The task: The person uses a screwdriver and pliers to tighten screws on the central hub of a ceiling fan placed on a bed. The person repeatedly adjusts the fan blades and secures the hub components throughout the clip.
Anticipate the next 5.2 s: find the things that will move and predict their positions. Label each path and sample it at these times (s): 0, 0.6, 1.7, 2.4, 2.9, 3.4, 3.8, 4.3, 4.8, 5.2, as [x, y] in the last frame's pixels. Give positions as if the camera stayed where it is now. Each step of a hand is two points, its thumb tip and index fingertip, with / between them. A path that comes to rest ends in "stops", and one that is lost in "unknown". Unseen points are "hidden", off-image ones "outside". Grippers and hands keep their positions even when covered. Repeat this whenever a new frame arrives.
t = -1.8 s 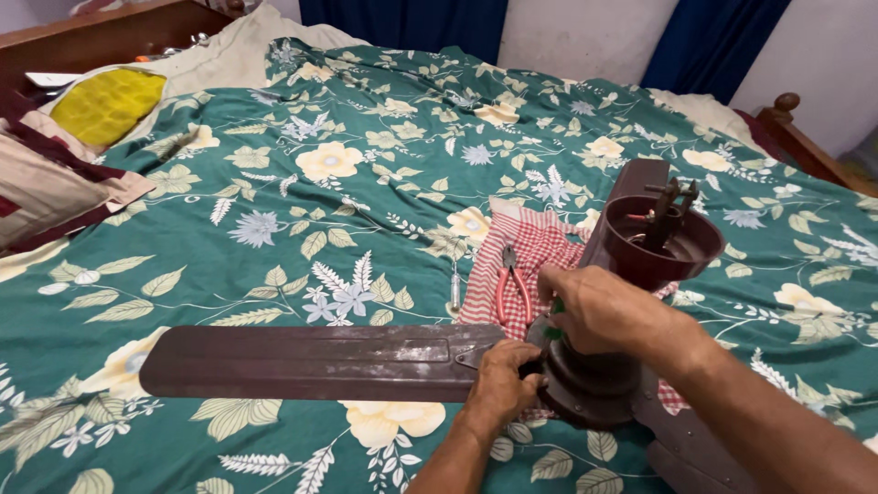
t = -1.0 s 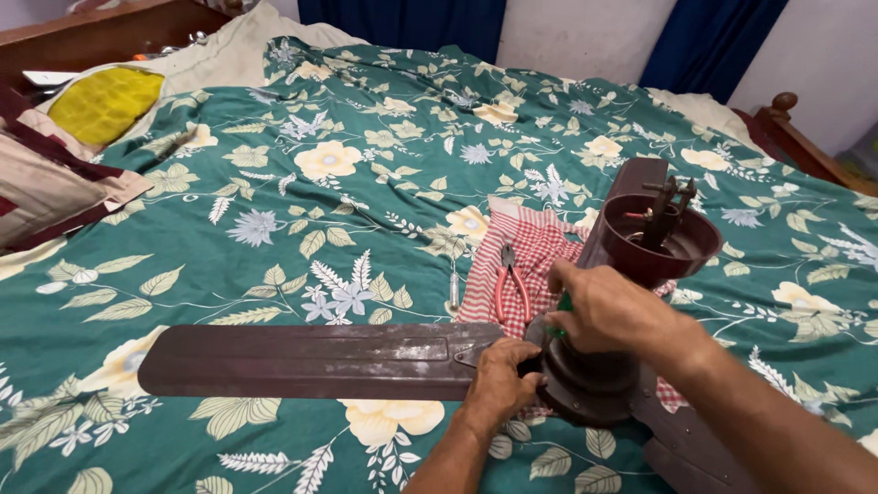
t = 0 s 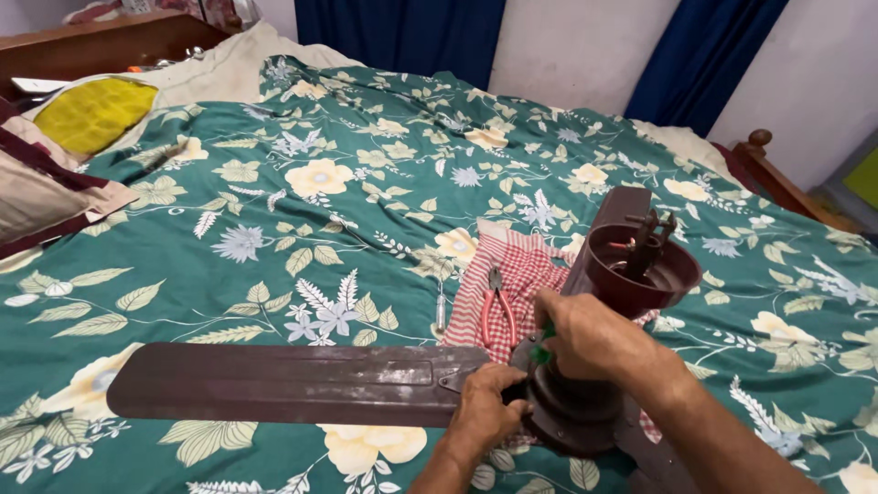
green-handled screwdriver: [542, 350] [545, 345] [527, 360] [538, 352] [538, 349] [537, 354] [525, 366] [533, 357] [536, 364] [526, 369]
left hand: [528, 407]/[522, 377] [528, 403]/[523, 372] [516, 394]/[514, 379] [516, 388]/[518, 375] [518, 384]/[519, 375] [517, 388]/[518, 377] [516, 387]/[518, 378] [523, 384]/[517, 380] stops
right hand: [547, 346]/[544, 318] [546, 339]/[551, 317] [529, 340]/[540, 320] [534, 336]/[552, 325] [552, 353]/[540, 341] [557, 360]/[537, 358] [542, 368]/[530, 364] [548, 348]/[521, 354] [546, 380]/[521, 369] [540, 363]/[522, 362]

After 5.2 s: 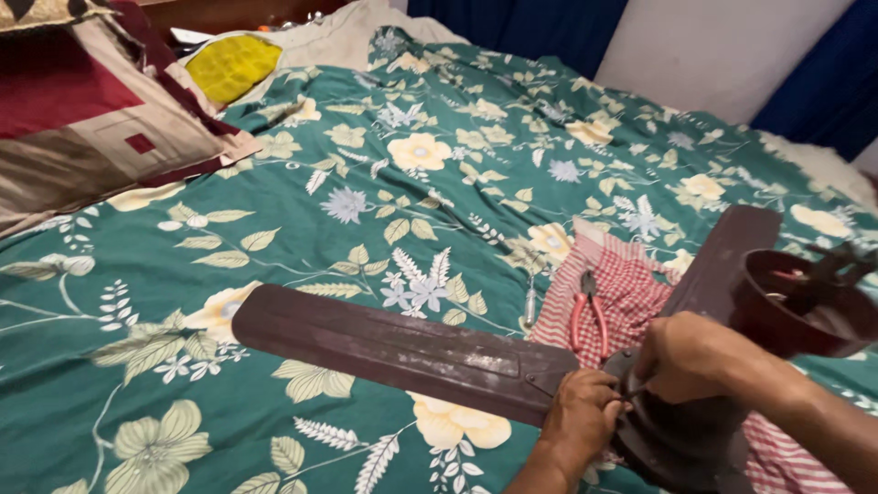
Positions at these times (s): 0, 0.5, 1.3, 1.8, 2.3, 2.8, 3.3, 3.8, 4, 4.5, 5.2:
green-handled screwdriver: [639, 388] [659, 386] [656, 387] [639, 381] [649, 377] [628, 381] [650, 379] [647, 371] [651, 375] [641, 375] [661, 361]
left hand: [626, 404]/[620, 399] [627, 405]/[624, 398] [585, 404]/[582, 344] [618, 404]/[623, 388] [625, 402]/[622, 388] [623, 399]/[618, 388] [635, 401]/[634, 382] [629, 394]/[625, 383] [630, 395]/[626, 385] [613, 385]/[626, 376] [623, 404]/[626, 369]
right hand: [659, 386]/[634, 380] [675, 398]/[642, 387] [682, 396]/[654, 384] [673, 391]/[650, 379] [680, 384]/[647, 374] [651, 376]/[639, 355] [685, 379]/[668, 371] [678, 373]/[658, 369] [681, 378]/[665, 370] [667, 381]/[662, 369] [688, 360]/[659, 352]

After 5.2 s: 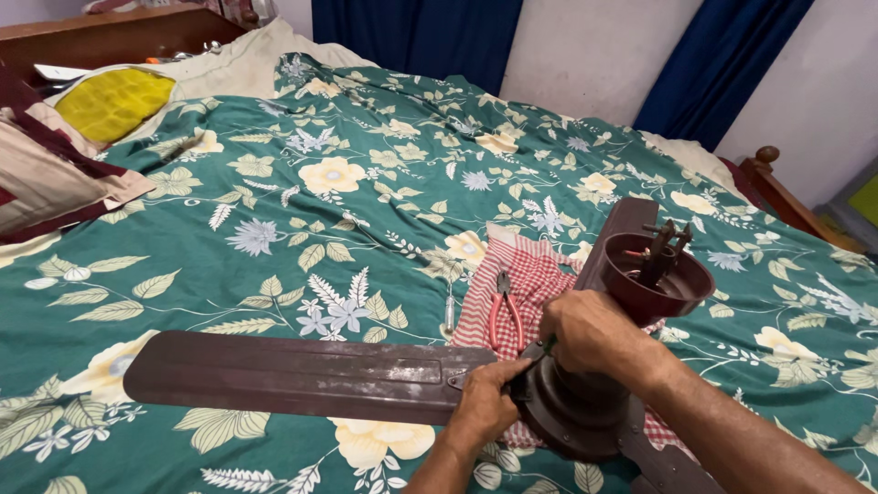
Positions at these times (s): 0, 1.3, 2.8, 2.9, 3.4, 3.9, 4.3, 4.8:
green-handled screwdriver: [547, 347] [532, 348] [533, 356] [534, 360] [531, 356] [559, 383] [640, 404] [635, 398]
dark brown ceiling fan: [579, 398] [573, 395] [567, 403] [568, 407] [569, 395] [569, 371] [590, 390] [588, 388]
left hand: [526, 393]/[526, 360] [521, 367]/[518, 355] [523, 367]/[523, 359] [523, 367]/[524, 359] [522, 366]/[521, 357] [517, 353]/[522, 340] [620, 326]/[612, 310] [618, 329]/[622, 312]
right hand: [568, 341]/[546, 338] [562, 347]/[555, 341] [548, 349]/[550, 340] [551, 359]/[550, 351] [552, 343]/[549, 335] [563, 392]/[558, 368] [645, 423]/[658, 394] [641, 422]/[653, 391]

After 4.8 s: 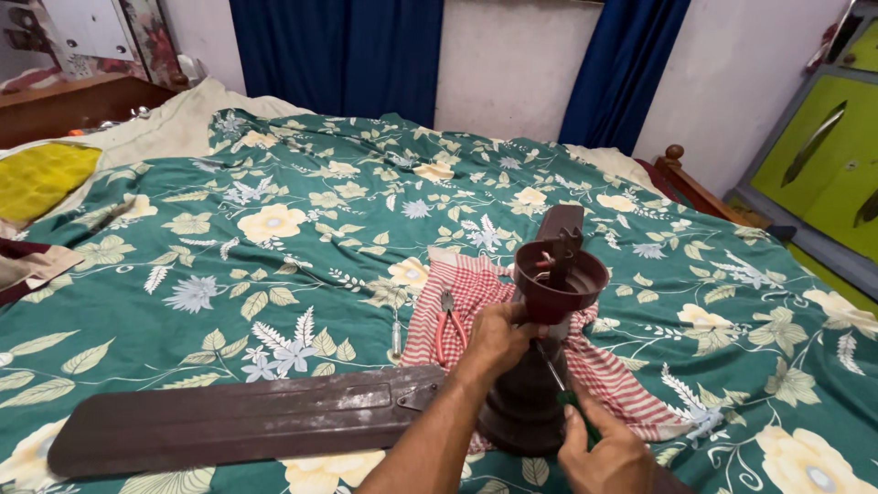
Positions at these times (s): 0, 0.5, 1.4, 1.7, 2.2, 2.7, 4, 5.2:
green-handled screwdriver: [564, 394] [567, 398] [562, 405] [576, 397] [578, 394] [595, 391] [574, 411] [576, 402]
dark brown ceiling fan: [524, 392] [524, 395] [507, 398] [510, 391] [510, 391] [516, 396] [514, 387] [513, 401]
left hand: [542, 331]/[545, 314] [553, 325]/[548, 307] [568, 322]/[547, 316] [566, 323]/[546, 314] [565, 317]/[547, 311] [560, 320]/[550, 320] [554, 314]/[539, 318] [570, 322]/[547, 320]
right hand: [571, 416]/[578, 385] [573, 424]/[574, 380] [560, 417]/[564, 371] [565, 408]/[571, 370] [576, 407]/[584, 383] [610, 426]/[605, 380] [599, 427]/[593, 390] [580, 395]/[570, 358]

